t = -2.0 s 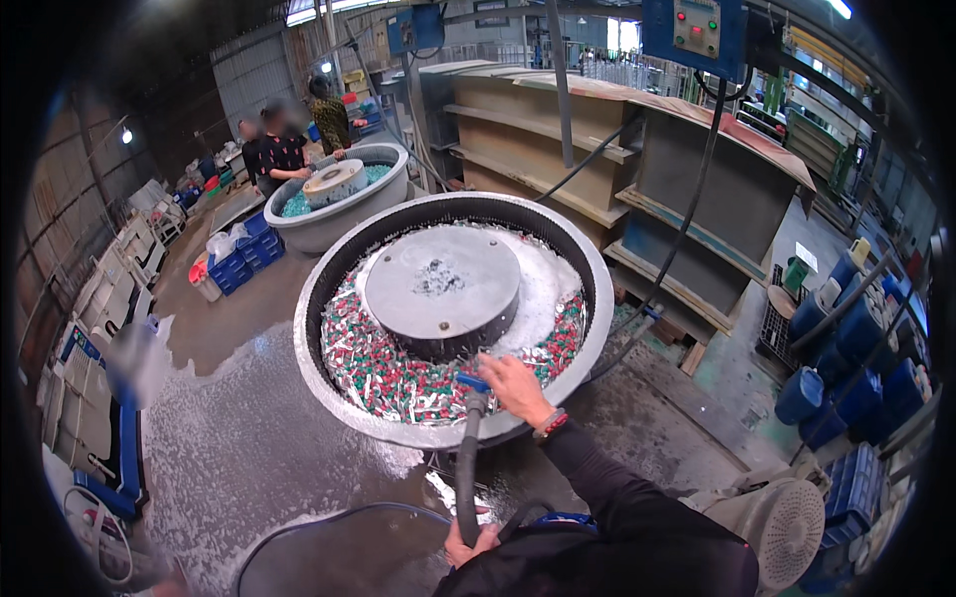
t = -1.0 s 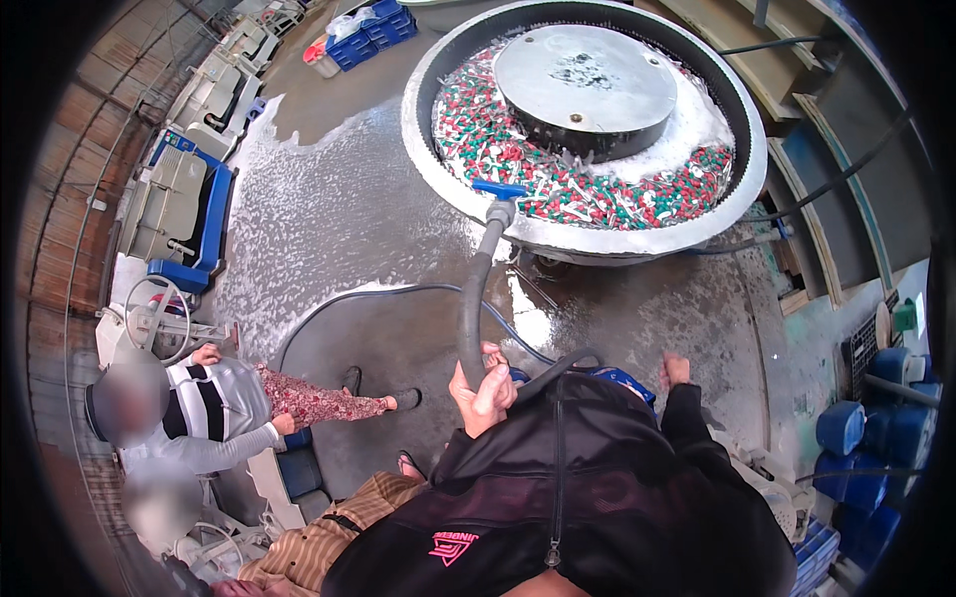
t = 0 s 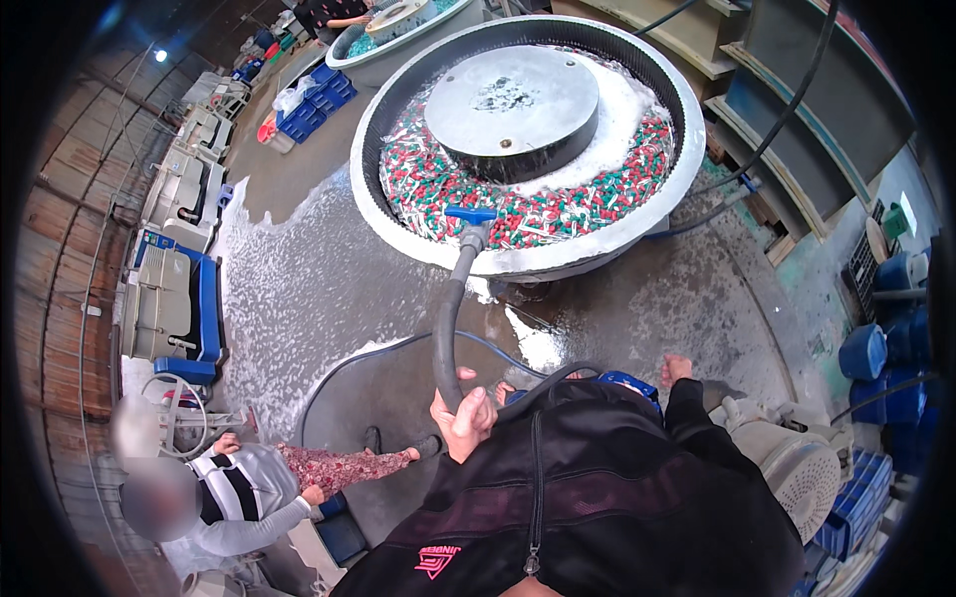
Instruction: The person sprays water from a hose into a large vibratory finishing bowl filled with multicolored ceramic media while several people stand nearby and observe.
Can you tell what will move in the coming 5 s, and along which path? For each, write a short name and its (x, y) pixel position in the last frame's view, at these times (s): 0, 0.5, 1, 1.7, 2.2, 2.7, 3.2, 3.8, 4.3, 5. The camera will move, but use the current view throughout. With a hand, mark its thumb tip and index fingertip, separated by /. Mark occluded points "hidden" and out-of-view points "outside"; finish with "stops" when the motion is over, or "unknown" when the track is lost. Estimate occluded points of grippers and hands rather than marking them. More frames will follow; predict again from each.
grey water hose with blue valve: (445, 321) (438, 328) (456, 338) (470, 349) (470, 328) (466, 327) (490, 348) (532, 379) (511, 412) (683, 387)
left hand: (477, 390)/(471, 370) (476, 386)/(468, 368) (490, 392)/(483, 374) (500, 406)/(496, 388) (496, 401)/(488, 386) (490, 408)/(482, 393) (504, 428)/(495, 412) (522, 460)/(520, 443) (506, 491)/(504, 473) (667, 457)/(667, 440)
right hand: (667, 356)/(664, 356) (668, 347)/(662, 349) (659, 345)/(661, 353) (652, 338)/(652, 345) (661, 358)/(658, 365) (658, 363)/(653, 356) (644, 367)/(644, 359) (668, 429)/(665, 422) (656, 429)/(658, 419) (708, 433)/(705, 429)

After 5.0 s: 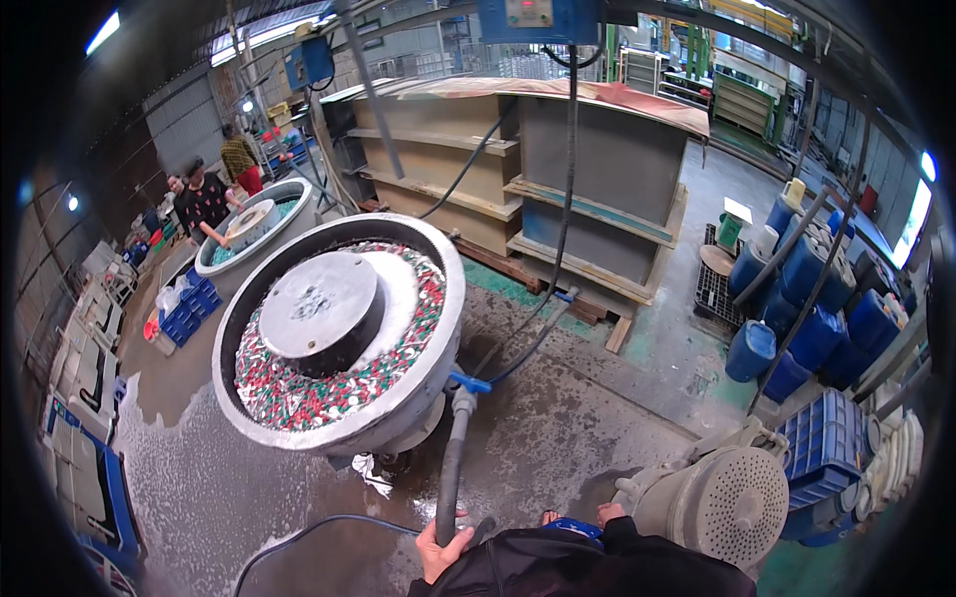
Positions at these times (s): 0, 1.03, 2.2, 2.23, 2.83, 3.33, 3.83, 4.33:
grey water hose with blue valve: (451, 470) (518, 354) (499, 295) (499, 294) (506, 287) (507, 281) (505, 285) (490, 272)
left hand: (470, 529)/(463, 516) (544, 393)/(535, 389) (534, 312)/(525, 323) (535, 311)/(526, 321) (556, 306)/(543, 311) (558, 299)/(547, 304) (553, 302)/(537, 305) (534, 285)/(523, 292)
right hand: (600, 510)/(595, 508) (624, 460)/(618, 459) (444, 275)/(438, 269) (446, 276)/(440, 272) (448, 252)/(451, 262) (448, 258)/(456, 265) (475, 244)/(463, 255) (588, 322)/(586, 324)

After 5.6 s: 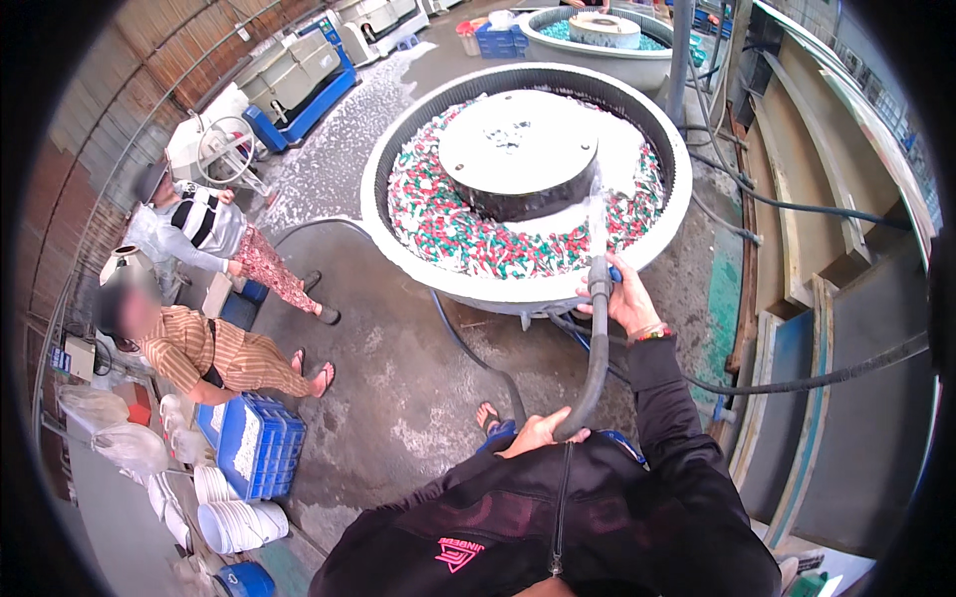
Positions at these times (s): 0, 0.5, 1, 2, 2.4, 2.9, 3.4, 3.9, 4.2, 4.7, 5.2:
grey water hose with blue valve: (597, 358) (596, 362) (606, 327) (598, 339) (530, 332) (469, 349) (472, 328) (472, 329) (479, 326) (472, 335) (472, 331)
left hand: (583, 433)/(579, 417) (576, 444)/(574, 427) (591, 413)/(584, 393) (582, 407)/(575, 395) (521, 393)/(520, 378) (449, 412)/(451, 402) (452, 392)/(456, 384) (451, 400)/(459, 381) (455, 397)/(459, 385) (446, 406)/(452, 392) (447, 401)/(455, 383)
right hand: (614, 254)/(601, 259) (612, 270)/(598, 261) (666, 291)/(642, 288) (648, 454)/(646, 461) (630, 445)/(627, 451) (583, 435)/(582, 435) (579, 463)/(576, 463) (585, 449)/(584, 448) (581, 418)/(581, 413) (574, 445)/(571, 444) (575, 458)/(571, 454)

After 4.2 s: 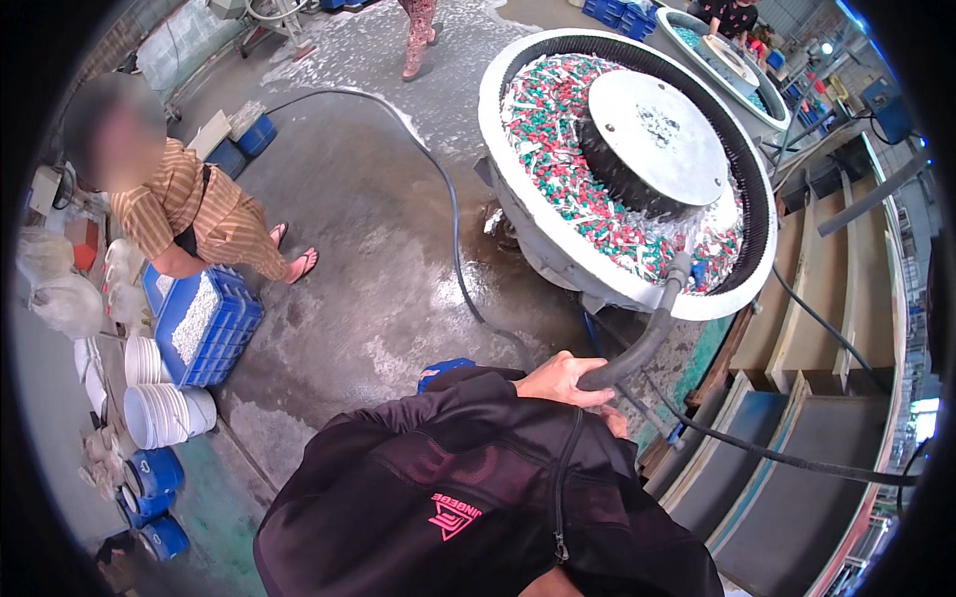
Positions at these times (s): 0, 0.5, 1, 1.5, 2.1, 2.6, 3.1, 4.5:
grey water hose with blue valve: (656, 331) (645, 337) (647, 333) (643, 334) (607, 364) (636, 359) (654, 357) (538, 235)
left hand: (604, 394)/(603, 379) (595, 402)/(596, 385) (599, 398)/(604, 377) (588, 392)/(583, 375) (551, 433)/(555, 411) (600, 417)/(601, 397) (620, 422)/(621, 400) (483, 280)/(485, 274)
right hand: (605, 410)/(602, 404) (584, 431)/(580, 429) (584, 443)/(579, 439) (602, 411)/(597, 410) (570, 469)/(566, 467) (602, 408)/(598, 405) (562, 486)/(560, 488) (530, 388)/(529, 384)

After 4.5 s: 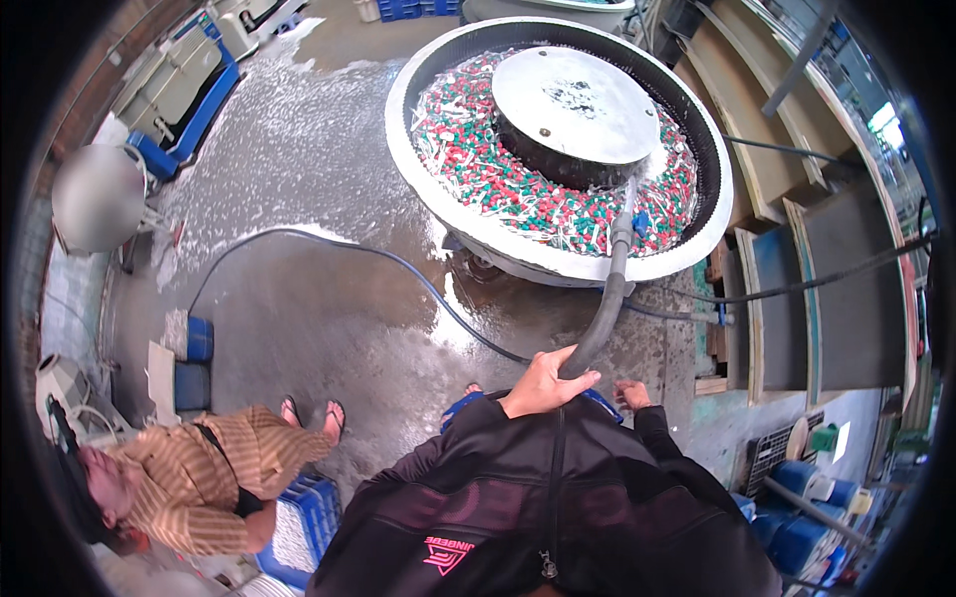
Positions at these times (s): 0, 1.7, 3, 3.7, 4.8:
grey water hose with blue valve: (609, 306) (661, 341) (486, 328) (402, 296) hidden
left hand: (598, 376)/(591, 367) (661, 396)/(652, 397) (517, 381)/(511, 386) (402, 365)/(415, 391) unknown
right hand: (619, 385)/(614, 383) (663, 442)/(657, 444) (610, 371)/(606, 372) (538, 331)/(535, 331) (484, 324)/(483, 327)

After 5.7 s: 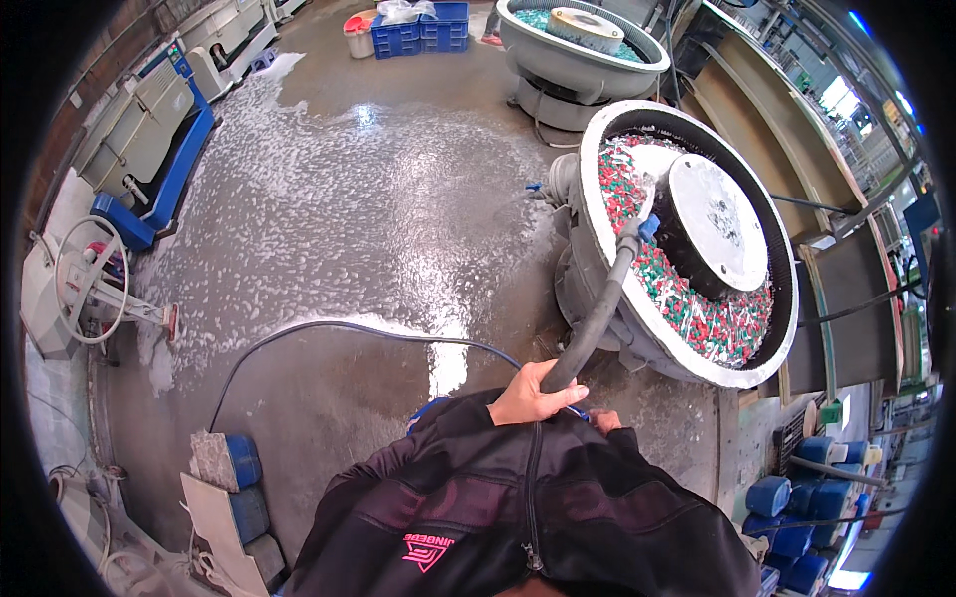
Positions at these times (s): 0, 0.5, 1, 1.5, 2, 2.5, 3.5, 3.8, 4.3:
grey water hose with blue valve: (602, 310) (582, 321) (608, 353) (694, 410) (759, 439) (804, 401) (829, 334) (831, 321) (829, 285)
left hand: (583, 392)/(571, 392) (561, 403)/(550, 403) (585, 434)/(579, 426) (675, 471)/(666, 470) (745, 468)/(735, 474) (800, 424)/(792, 429) (831, 359)/(824, 360) (834, 338)/(829, 342) (834, 297)/(829, 302)
right hand: (592, 411)/(587, 410) (593, 415)/(588, 409) (596, 493)/(591, 491) (609, 511)/(608, 505) (595, 594)/(596, 588) (664, 564)/(667, 558) (765, 483)/(761, 485) (782, 441)/(779, 439) (770, 393)/(767, 391)

